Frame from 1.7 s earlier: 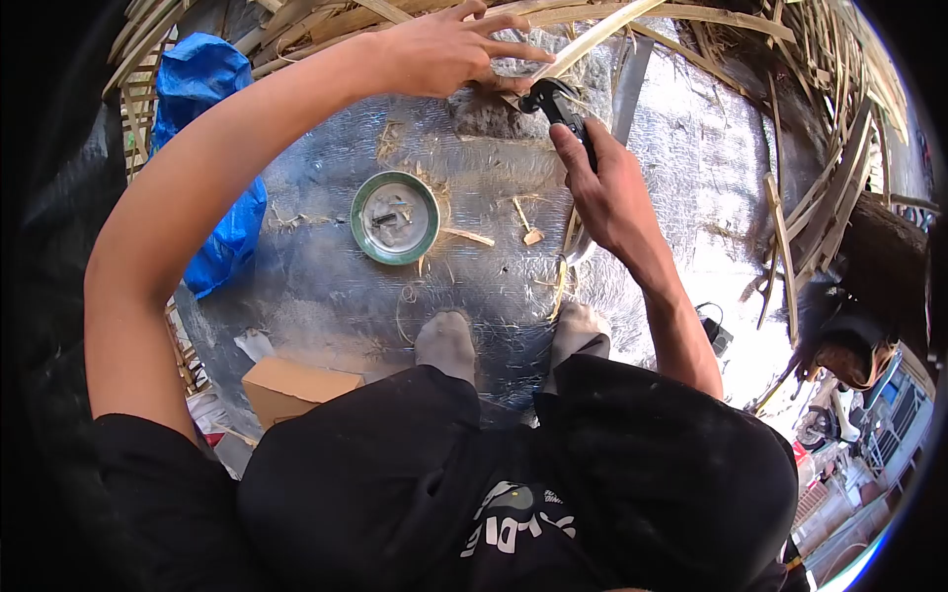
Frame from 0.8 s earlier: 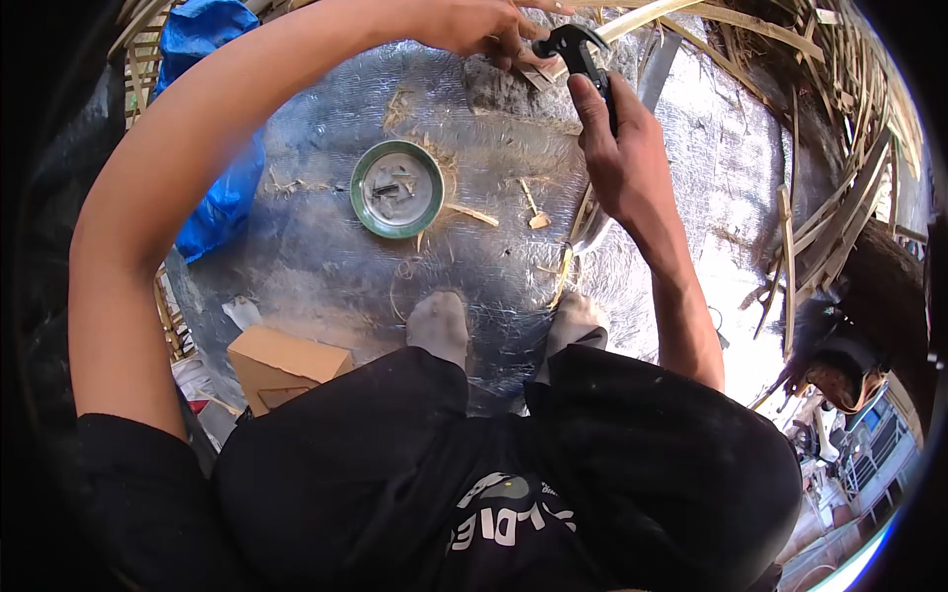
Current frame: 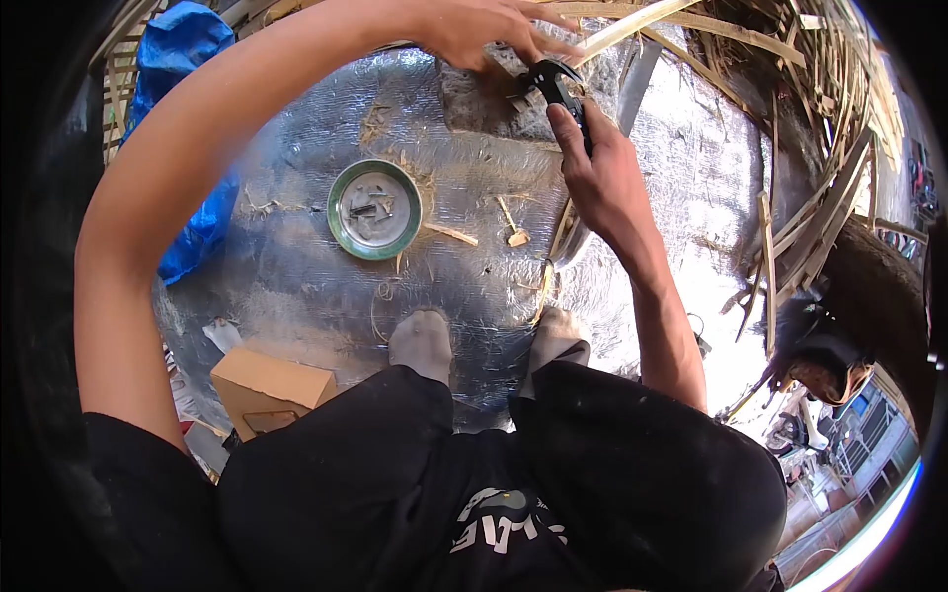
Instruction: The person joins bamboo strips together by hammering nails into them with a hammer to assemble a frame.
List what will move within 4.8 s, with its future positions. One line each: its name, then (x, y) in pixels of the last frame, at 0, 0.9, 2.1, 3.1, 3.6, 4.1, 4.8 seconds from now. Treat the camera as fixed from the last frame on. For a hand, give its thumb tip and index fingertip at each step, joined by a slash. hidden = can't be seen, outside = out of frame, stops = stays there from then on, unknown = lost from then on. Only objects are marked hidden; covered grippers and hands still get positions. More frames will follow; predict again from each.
black claw hammer: (563, 95) (556, 104) (543, 109) (657, 163) (689, 135) (768, 194) (721, 186)
pale bamboo strip: (628, 25) (614, 24) (596, 24) (609, 112) (683, 125) (730, 222) (694, 199)
darker bamboo strip: hidden hidden hidden (406, 80) (457, 223) (440, 301) (375, 294)
left hand: (500, 61)/(566, 72) (490, 83)/(503, 82) (492, 84)/(527, 73) (472, 149)/(516, 145) (542, 205)/(558, 182) (603, 259)/(577, 205) (512, 199)/(475, 196)
right hand: (561, 110)/(572, 126) (549, 128)/(567, 137) (529, 136)/(555, 135) (608, 196)/(633, 177) (637, 170)/(651, 114) (704, 220)/(729, 177) (651, 213)/(675, 182)

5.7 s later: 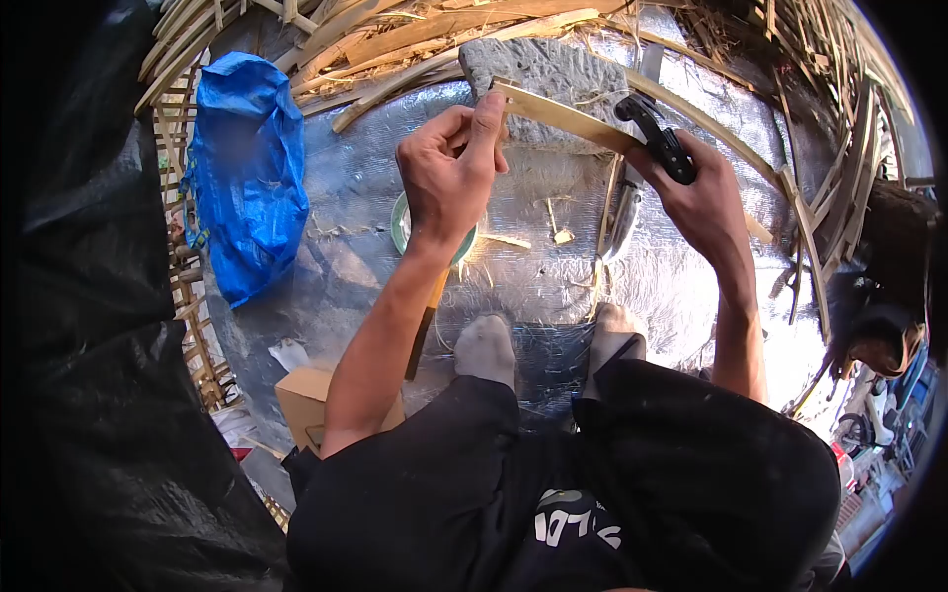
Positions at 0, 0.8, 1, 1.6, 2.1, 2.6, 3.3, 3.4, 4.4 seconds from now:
black claw hammer: (659, 138) (668, 135) (678, 133) (656, 97) (599, 66) (567, 50) (557, 54) (560, 58) (658, 37)
pale bamboo strip: (630, 145) (638, 143) (648, 142) (664, 135) (696, 146) (621, 133) (613, 135) (614, 142) (658, 167)
darker bamboo strip: (444, 259) (477, 248) (481, 249) (482, 229) (485, 252) (480, 240) (481, 215) (481, 215) (499, 197)
left hand: (502, 99)/(502, 138) (513, 158)/(520, 177) (525, 163)/(530, 178) (517, 152)/(520, 161) (523, 154)/(524, 165) (506, 143)/(513, 155) (498, 150)/(507, 165) (498, 155)/(508, 166) (516, 175)/(509, 186)
right hand: (637, 153)/(655, 158) (645, 157)/(672, 184) (654, 153)/(681, 180) (630, 116)/(672, 148) (574, 90)/(610, 79) (536, 87)/(569, 71) (529, 90)/(566, 80) (528, 94)/(566, 90) (595, 104)/(643, 113)

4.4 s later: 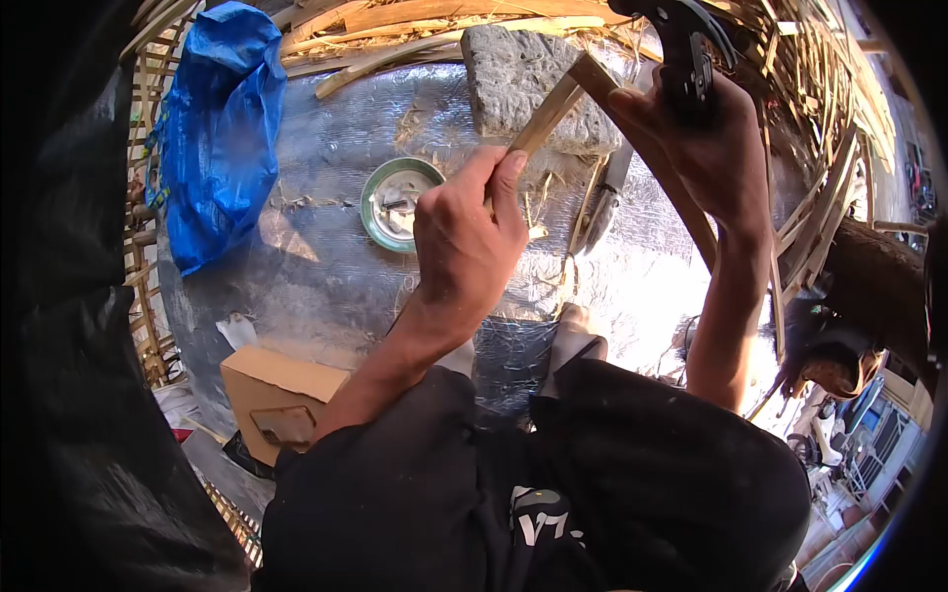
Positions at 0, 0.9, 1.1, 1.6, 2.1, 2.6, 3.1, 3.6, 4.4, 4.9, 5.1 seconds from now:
black claw hammer: (684, 52) (642, 98) (626, 108) (602, 125) (588, 141) (605, 127) (593, 137) (601, 140) (608, 160) (615, 153) (604, 152)
pale bamboo strip: (662, 170) (625, 187) (614, 203) (605, 224) (598, 237) (604, 236) (598, 244) (600, 244) (603, 261) (605, 273) (602, 282)
darker bamboo strip: (496, 178) (469, 173) (464, 173) (443, 179) (444, 183) (467, 188) (453, 182) (481, 189) (479, 206) (490, 213) (483, 214)
left hand: (519, 157)/(506, 168) (521, 144)/(519, 154) (520, 152)/(523, 151) (498, 144)/(494, 144) (498, 155)/(497, 151) (507, 168)/(501, 165) (494, 161)/(486, 157) (530, 185)/(538, 177) (528, 193)/(531, 194) (531, 193)/(518, 201) (522, 194)/(515, 203)
right hand: (613, 100)/(653, 118) (584, 128)/(621, 156) (567, 151)/(605, 173) (551, 164)/(568, 176) (546, 183)/(548, 194) (544, 178)/(568, 185) (537, 188)/(564, 199) (546, 180)/(569, 206) (554, 191)/(598, 219) (545, 196)/(591, 228) (542, 199)/(586, 227)

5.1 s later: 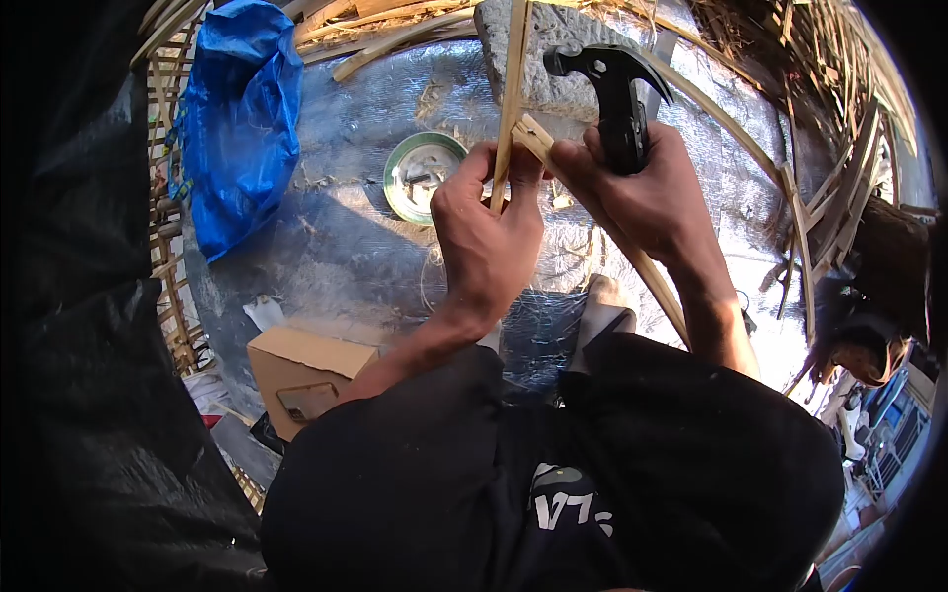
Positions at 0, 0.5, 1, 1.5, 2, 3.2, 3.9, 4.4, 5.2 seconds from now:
black claw hammer: (619, 108) (613, 143) (610, 147) (630, 120) (619, 89) (637, 92) (786, 93) (674, 64) (680, 99)
pale bamboo strip: (625, 241) (610, 237) (616, 244) (616, 215) (590, 216) (587, 227) (515, 232) (549, 233) (548, 230)
darker bamboo strip: (501, 175) (468, 170) (483, 173) (522, 167) (512, 167) (514, 182) (430, 179) (470, 174) (471, 182)
left hand: (539, 153)/(533, 163) (527, 157)/(509, 150) (538, 156)/(521, 154) (591, 151)/(576, 149) (564, 150)/(565, 133) (582, 166)/(580, 152) (478, 149)/(476, 137) (513, 161)/(514, 148) (512, 159)/(515, 149)
right hand: (560, 156)/(606, 185) (562, 164)/(591, 189) (561, 171)/(579, 196) (576, 127)/(594, 173) (591, 121)/(619, 96) (660, 130)/(648, 71) (806, 126)/(781, 128) (688, 94)/(686, 70) (693, 99)/(705, 122)

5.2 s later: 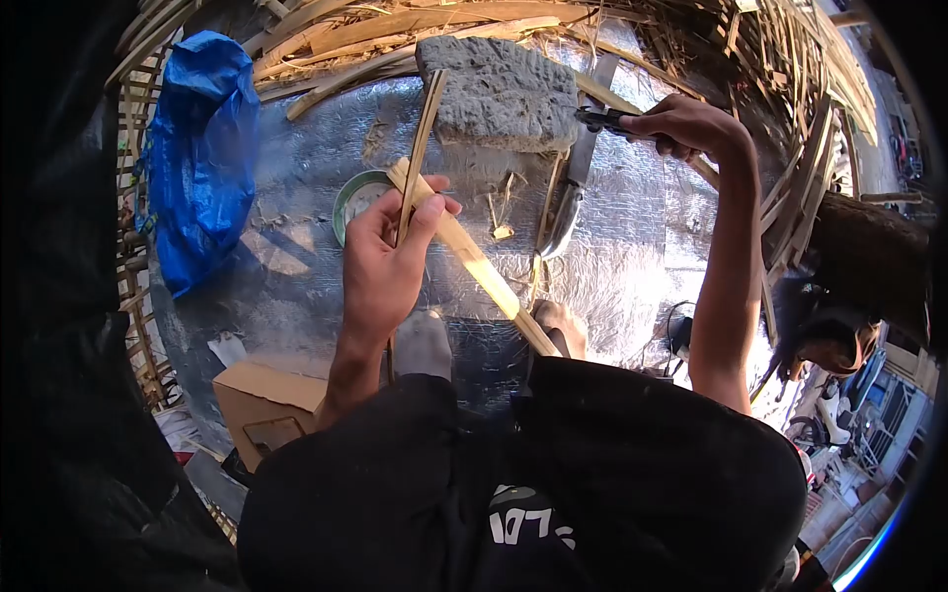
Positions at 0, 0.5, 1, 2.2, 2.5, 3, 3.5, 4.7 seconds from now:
black claw hammer: (613, 123) (615, 86) (621, 123) (666, 136) (583, 198) (585, 180) (593, 123) (565, 94)
pale bamboo strip: (477, 263) (476, 263) (479, 263) (483, 262) (474, 254) (530, 163) (582, 152) (585, 143)
darker bamboo strip: (403, 222) (402, 220) (408, 219) (412, 216) (415, 210) (394, 218) (434, 186) (450, 211)
left hand: (438, 198)/(444, 187) (435, 198)/(441, 181) (440, 197)/(447, 180) (442, 195)/(450, 181) (443, 185)/(454, 174) (395, 145)/(428, 140) (477, 144)/(467, 137) (482, 129)/(473, 139)
right hand: (626, 121)/(641, 142) (613, 97)/(640, 103) (625, 125)/(656, 147) (650, 137)/(658, 126) (534, 204)/(545, 209) (547, 192)/(560, 214) (554, 143)/(580, 160) (527, 118)/(561, 135)

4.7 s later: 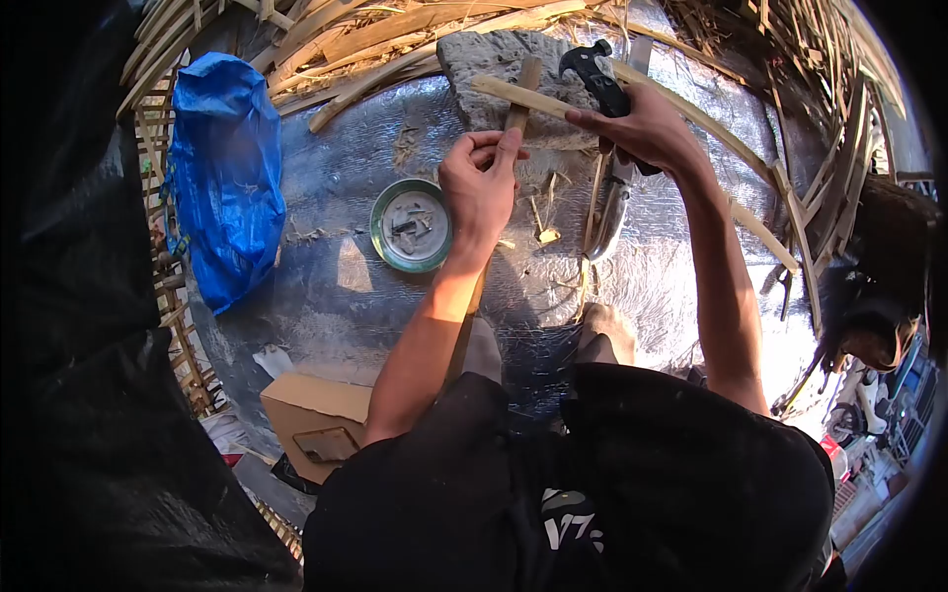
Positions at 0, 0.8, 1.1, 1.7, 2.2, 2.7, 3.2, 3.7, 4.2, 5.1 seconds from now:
black claw hammer: (604, 89) (581, 89) (594, 91) (607, 94) (617, 89) (617, 85) (622, 82) (621, 82) (624, 83) (616, 79)
pale bamboo strip: (630, 142) (617, 147) (638, 154) (645, 153) (646, 168) (636, 162) (630, 163) (627, 159) (627, 159) (582, 133)
darker bamboo strip: (492, 222) (497, 247) (504, 245) (525, 138) (533, 148) (529, 142) (530, 138) (534, 130) (553, 100) (553, 100)
left hand: (518, 132)/(510, 142) (533, 160)/(540, 169) (532, 185)/(542, 176) (530, 126)/(503, 128) (544, 137)/(508, 136) (538, 136)/(495, 134) (545, 138)/(500, 142) (542, 148)/(501, 145) (566, 162)/(534, 107) (421, 248)/(417, 233)
right hand: (566, 119)/(604, 133) (546, 120)/(572, 131) (566, 117)/(575, 121) (568, 116)/(602, 138) (562, 127)/(611, 130) (560, 122)/(613, 131) (553, 124)/(614, 137) (552, 121)/(614, 132) (561, 114)/(616, 128) (554, 118)/(606, 129)

